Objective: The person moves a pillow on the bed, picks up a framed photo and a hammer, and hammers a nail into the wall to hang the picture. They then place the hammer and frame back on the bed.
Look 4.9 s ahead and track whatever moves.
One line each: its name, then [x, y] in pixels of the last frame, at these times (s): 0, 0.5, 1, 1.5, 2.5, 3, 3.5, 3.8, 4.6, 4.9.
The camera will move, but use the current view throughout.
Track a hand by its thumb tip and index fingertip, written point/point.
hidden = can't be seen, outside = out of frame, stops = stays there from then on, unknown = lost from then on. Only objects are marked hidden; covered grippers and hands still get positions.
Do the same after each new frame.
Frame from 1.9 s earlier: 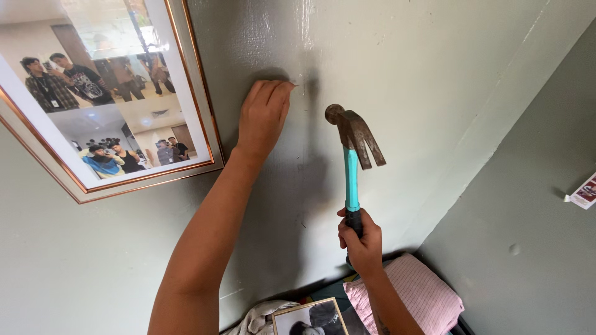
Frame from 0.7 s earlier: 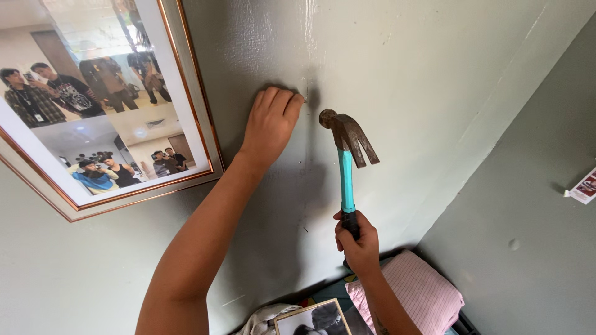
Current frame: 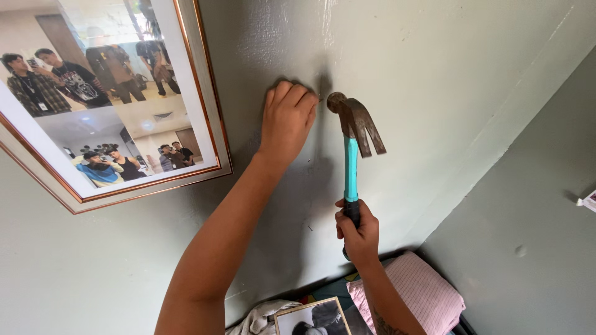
claw hammer with turquoise and black handle: [351, 162] [349, 156] [353, 163] [359, 164] [358, 168] [352, 165] [360, 165] [360, 170] [419, 215] [409, 225]
left hand: [313, 105]/[316, 100] [315, 103]/[316, 100] [316, 104]/[316, 99] [317, 102]/[316, 97] [314, 105]/[316, 98] [313, 102]/[314, 96] [311, 104]/[314, 97] [316, 104]/[314, 99] [311, 138]/[316, 128] [314, 199]/[319, 196]
right hand: [342, 215]/[338, 207] [341, 209]/[337, 204] [342, 210]/[339, 205] [344, 212]/[339, 206] [343, 212]/[339, 207] [341, 212]/[337, 207] [342, 209]/[338, 204] [343, 219]/[340, 213] [391, 269]/[390, 263] [388, 282]/[386, 277]

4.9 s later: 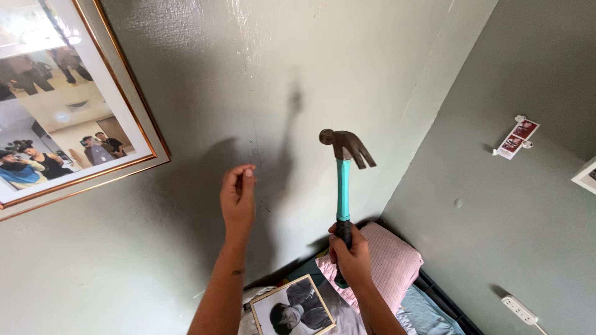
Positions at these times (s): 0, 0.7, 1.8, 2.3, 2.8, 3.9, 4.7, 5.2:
claw hammer with turquoise and black handle: [344, 183] [342, 187] [300, 141] [292, 136] [294, 138] [298, 141] [302, 140] [309, 145]
left hand: [250, 172]/[255, 169] [260, 110]/[261, 103] [246, 94]/[251, 83] stops
right hand: [332, 237]/[331, 233] [337, 239]/[335, 233] [303, 190]/[299, 186] [295, 183]/[292, 182] stops

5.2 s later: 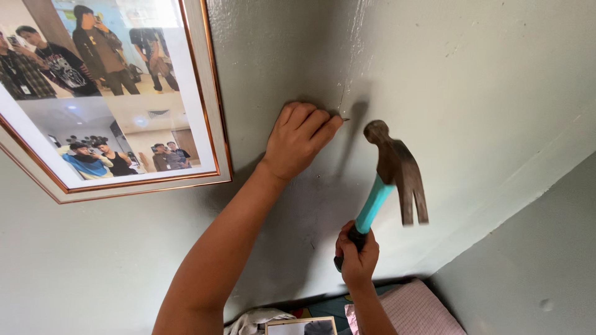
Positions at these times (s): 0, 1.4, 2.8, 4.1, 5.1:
claw hammer with turquoise and black handle: [377, 197] [368, 192] [383, 202] [381, 204] [399, 177]
left hand: [330, 125]/[339, 117] [329, 126]/[338, 116] [330, 125]/[338, 117] [328, 125]/[337, 116] [344, 146]/[339, 140]
right hand: [346, 235]/[342, 231] [347, 233]/[345, 228] [350, 237]/[347, 233] [349, 247]/[346, 243] [348, 208]/[351, 199]

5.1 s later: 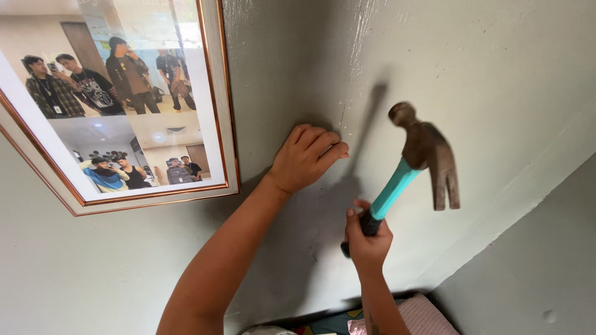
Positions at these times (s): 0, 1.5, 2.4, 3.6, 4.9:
claw hammer with turquoise and black handle: [397, 182] [414, 132] [362, 195] [359, 197] [366, 195]
left hand: [345, 153]/[340, 148] [339, 146]/[345, 137] [334, 138]/[342, 131] [338, 140]/[337, 142] [334, 140]/[344, 132]
right hand: [349, 212]/[352, 205] [356, 169]/[358, 162] [334, 224]/[335, 219] stops

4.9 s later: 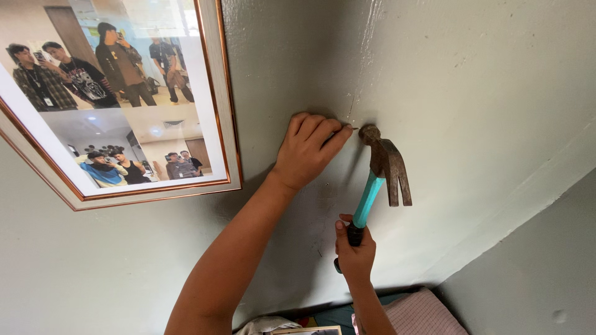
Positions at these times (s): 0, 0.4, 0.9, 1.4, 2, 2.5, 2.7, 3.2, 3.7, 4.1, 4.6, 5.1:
claw hammer with turquoise and black handle: [371, 193] [364, 195] [363, 195] [365, 197] [377, 208] [381, 200] [380, 202] [374, 204] [370, 203] [363, 194] [361, 192] [370, 194]
small metal nail: [355, 128] hidden hidden hidden [353, 125] [351, 131] [351, 131] [353, 125] [347, 125] [343, 126] [341, 125] hidden
left hand: [339, 135]/[349, 126] [339, 135]/[348, 127] [343, 135]/[344, 128] [340, 134]/[344, 129] [340, 130]/[342, 126] [343, 134]/[340, 129] [341, 136]/[340, 131] [337, 132]/[346, 123] [340, 132]/[341, 129] [340, 132]/[338, 134] [340, 131]/[338, 130] [340, 128]/[342, 127]
right hand: [337, 224]/[339, 219] [335, 223]/[335, 219] [335, 221]/[336, 218] [338, 221]/[340, 220] [343, 230]/[342, 230] [344, 227]/[344, 229] [344, 229]/[343, 230] [342, 231]/[342, 232] [341, 228]/[340, 230] stops

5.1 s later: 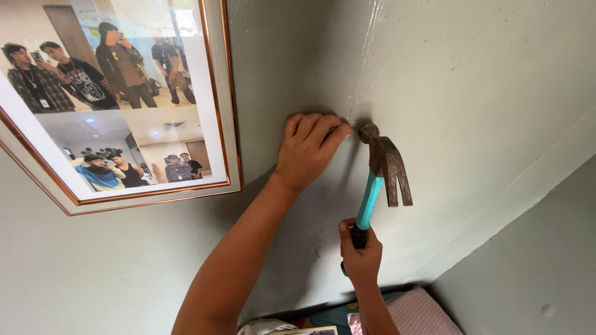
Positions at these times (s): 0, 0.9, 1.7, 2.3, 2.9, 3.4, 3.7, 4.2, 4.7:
claw hammer with turquoise and black handle: [372, 194] [364, 193] [369, 193] [362, 189] [378, 200] [386, 204] [374, 201] [363, 192] [367, 195]

